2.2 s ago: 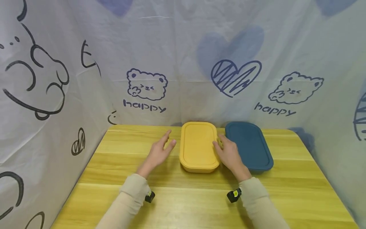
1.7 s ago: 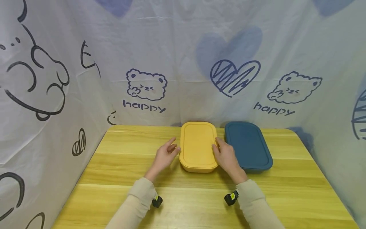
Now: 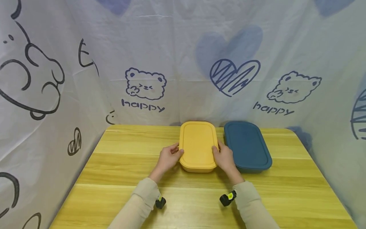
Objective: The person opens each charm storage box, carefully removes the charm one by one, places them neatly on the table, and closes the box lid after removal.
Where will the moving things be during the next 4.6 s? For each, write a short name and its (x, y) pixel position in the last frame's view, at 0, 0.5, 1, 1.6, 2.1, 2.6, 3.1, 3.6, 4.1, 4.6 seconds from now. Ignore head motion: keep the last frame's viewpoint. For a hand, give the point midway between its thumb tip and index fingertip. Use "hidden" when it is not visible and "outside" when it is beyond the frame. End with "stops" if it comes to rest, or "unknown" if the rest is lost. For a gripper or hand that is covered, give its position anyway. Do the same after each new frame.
yellow box lid: (198, 145) (199, 145) (199, 142) (198, 137) (193, 138) (187, 137) (183, 138) (176, 136) (168, 137) (161, 138)
left hand: (180, 145) (180, 144) (181, 143) (179, 138) (173, 139) (168, 138) (164, 137) (157, 136) (150, 135) (145, 135)
right hand: (212, 141) (212, 141) (212, 140) (212, 134) (209, 133) (204, 134) (200, 135) (194, 135) (185, 137) (175, 139)

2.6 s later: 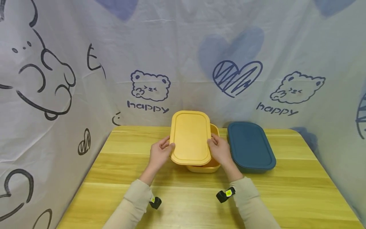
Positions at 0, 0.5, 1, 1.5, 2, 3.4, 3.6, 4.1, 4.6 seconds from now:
yellow box lid: (190, 137) (187, 138) (180, 136) (172, 137) (165, 138) (167, 145) (166, 144) (166, 147) (168, 148)
left hand: (171, 138) (168, 137) (162, 136) (154, 135) (149, 135) (157, 140) (158, 139) (162, 141) (165, 141)
right hand: (207, 134) (203, 136) (197, 135) (188, 137) (178, 139) (159, 127) (158, 126) (160, 128) (163, 128)

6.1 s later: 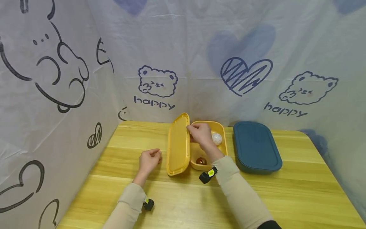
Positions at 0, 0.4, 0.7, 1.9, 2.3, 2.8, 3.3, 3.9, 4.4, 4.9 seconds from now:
yellow box lid: (178, 144) (177, 146) (176, 145) (158, 147) (153, 150) (147, 152) (141, 153) (140, 155) stops
left hand: (160, 149) (162, 148) (159, 147) (141, 144) (136, 146) (132, 149) (126, 149) (125, 150) (125, 150) (123, 155)
right hand: (186, 128) (188, 129) (189, 131) (176, 137) (172, 140) (166, 143) (160, 146) (159, 148) (156, 154) (155, 159)

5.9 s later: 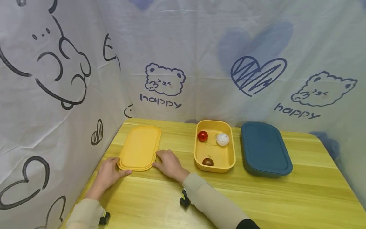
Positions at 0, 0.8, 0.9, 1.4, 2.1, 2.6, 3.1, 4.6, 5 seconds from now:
left hand: (128, 164) (127, 150) (130, 146) (166, 138) (201, 137) (219, 141) (236, 142) (244, 153) (244, 149)
right hand: (154, 156) (157, 150) (160, 148) (185, 138) (218, 136) (236, 137) (255, 139) (281, 148) (281, 149)

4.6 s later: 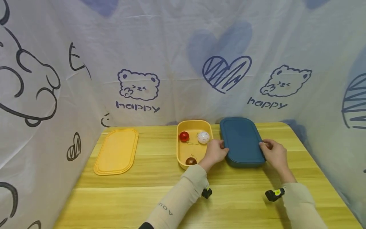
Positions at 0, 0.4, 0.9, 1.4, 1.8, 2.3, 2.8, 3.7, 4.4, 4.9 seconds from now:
dark blue box lid: (242, 140) (242, 140) (242, 140) (242, 141) (242, 140) (241, 139) (241, 138) (228, 130) (208, 128) (194, 128)
left hand: (223, 149) (223, 144) (223, 144) (223, 145) (223, 144) (223, 144) (221, 141) (209, 134) (189, 133) (175, 134)
right hand: (256, 140) (256, 140) (256, 140) (256, 140) (257, 140) (256, 140) (256, 138) (243, 131) (224, 128) (209, 129)

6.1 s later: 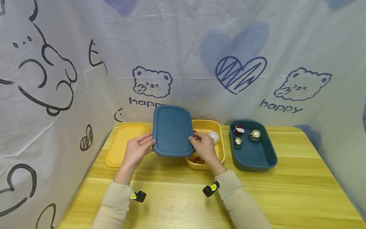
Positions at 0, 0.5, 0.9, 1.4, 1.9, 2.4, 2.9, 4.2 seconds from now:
dark blue box lid: (173, 131) (164, 134) (159, 134) (155, 136) (156, 139) (158, 143) (161, 149) (172, 148)
left hand: (155, 135) (147, 136) (143, 134) (141, 133) (143, 136) (146, 140) (154, 142) (161, 148)
right hand: (189, 134) (181, 139) (175, 141) (170, 147) (168, 149) (165, 144) (160, 134) (170, 128)

